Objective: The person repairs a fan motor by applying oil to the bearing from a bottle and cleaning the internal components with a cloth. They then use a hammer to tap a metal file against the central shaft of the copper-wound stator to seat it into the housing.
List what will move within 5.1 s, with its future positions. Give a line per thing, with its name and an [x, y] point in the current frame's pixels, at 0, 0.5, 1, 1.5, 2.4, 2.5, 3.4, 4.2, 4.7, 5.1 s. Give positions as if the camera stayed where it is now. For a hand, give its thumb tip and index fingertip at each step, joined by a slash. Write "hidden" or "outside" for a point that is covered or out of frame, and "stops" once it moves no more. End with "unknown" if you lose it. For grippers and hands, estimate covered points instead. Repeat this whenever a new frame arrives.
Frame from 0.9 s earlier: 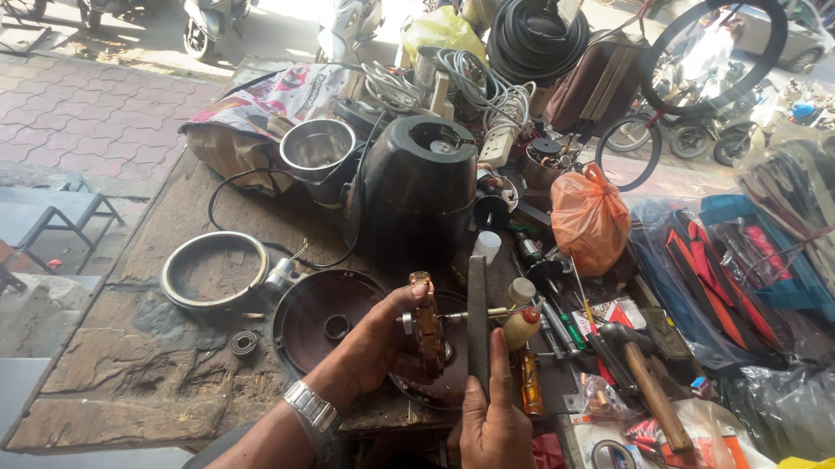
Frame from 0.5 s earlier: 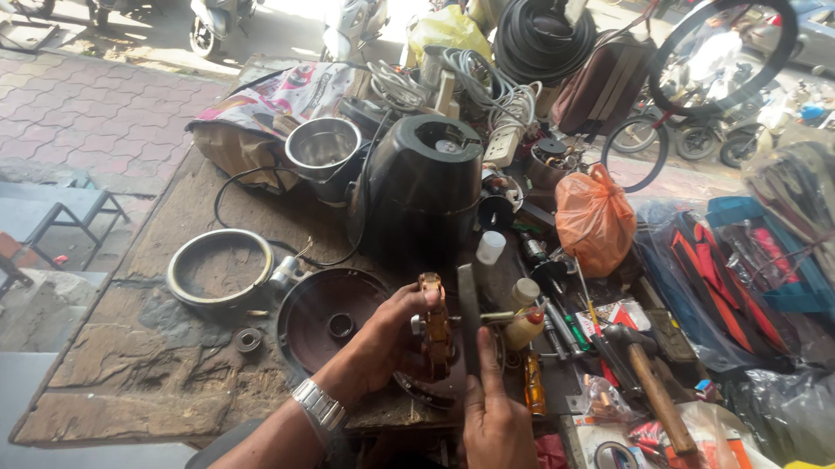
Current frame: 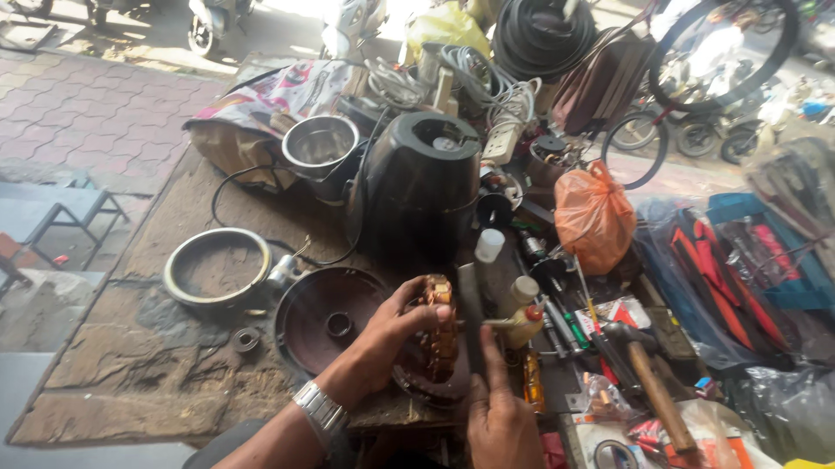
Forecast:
copper-wound stator with shaft: [441, 328] [446, 342] [473, 376] [439, 331] [434, 331] [442, 325] [428, 327] [423, 324] [420, 319] [418, 318]
flat metal file: [474, 341] [558, 369] [558, 396] [570, 352] [471, 344] [506, 332] [491, 331] [475, 334] [466, 333] [457, 333]
left hand: [440, 311]/[435, 282] [426, 292]/[451, 317] [466, 398]/[455, 291] [440, 303]/[441, 295] [443, 308]/[434, 280] [447, 314]/[434, 277] [410, 266]/[446, 323] [392, 264]/[446, 322] [386, 261]/[445, 320] [387, 260]/[439, 312]
right hand: [486, 382]/[508, 328] [542, 346]/[521, 340] [550, 356]/[538, 360] [557, 345]/[540, 353] [473, 380]/[494, 323] [483, 382]/[505, 329] [485, 380]/[506, 335] [470, 383]/[491, 342] [467, 376]/[481, 325] [457, 374]/[474, 327]

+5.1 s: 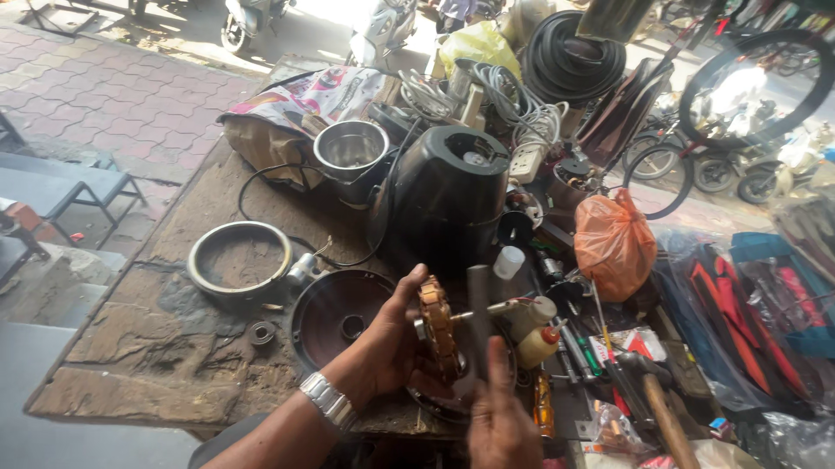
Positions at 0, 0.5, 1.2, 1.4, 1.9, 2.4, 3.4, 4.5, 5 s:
copper-wound stator with shaft: [438, 328] [453, 331] [446, 326] [448, 328] [452, 333] [460, 344] [448, 293] [598, 333] [621, 330]
flat metal file: [481, 347] [497, 349] [630, 349] [643, 342] [589, 372] [590, 392] [590, 392] hidden hidden
round maroon motor cover with bearing: [459, 363] [459, 363] [459, 363] [459, 363] [459, 363] [459, 363] [459, 363] [465, 352] [461, 297]
left hand: [414, 267]/[458, 324] [455, 312]/[445, 283] [444, 305]/[437, 284] [445, 308]/[437, 286] [448, 310]/[440, 291] [459, 327]/[454, 299] [418, 280]/[433, 282] [449, 380]/[439, 382] [422, 338]/[423, 297]
right hand: [474, 388]/[496, 342] [486, 385]/[507, 338] [602, 356]/[627, 334] [633, 348]/[647, 307] [591, 343]/[601, 324] [494, 340]/[487, 336] [459, 338]/[492, 304] [687, 355]/[603, 302] [702, 355]/[634, 302]

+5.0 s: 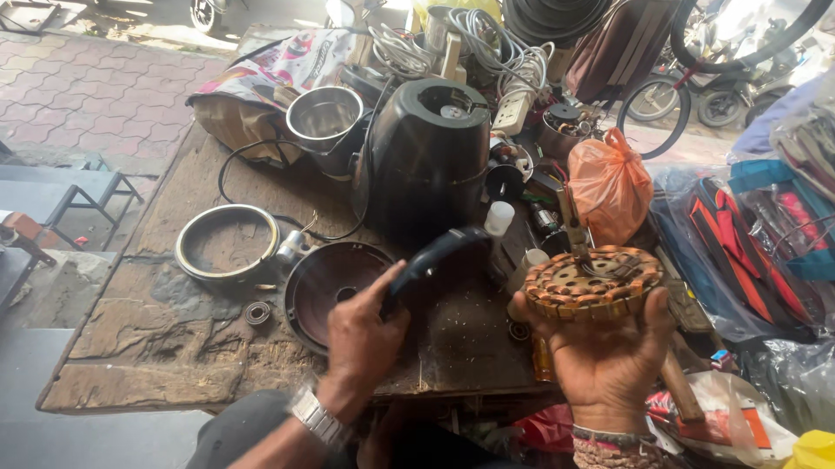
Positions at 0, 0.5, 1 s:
copper-wound stator with shaft: [592, 283] [560, 294] [514, 312]
round maroon motor cover with bearing: [437, 267] [410, 246] [416, 256]
left hand: [401, 311]/[399, 270] [368, 266]/[370, 249] [382, 280]/[377, 247]
right hand: [669, 300]/[606, 254] [570, 317]/[605, 253] [512, 322]/[553, 266]

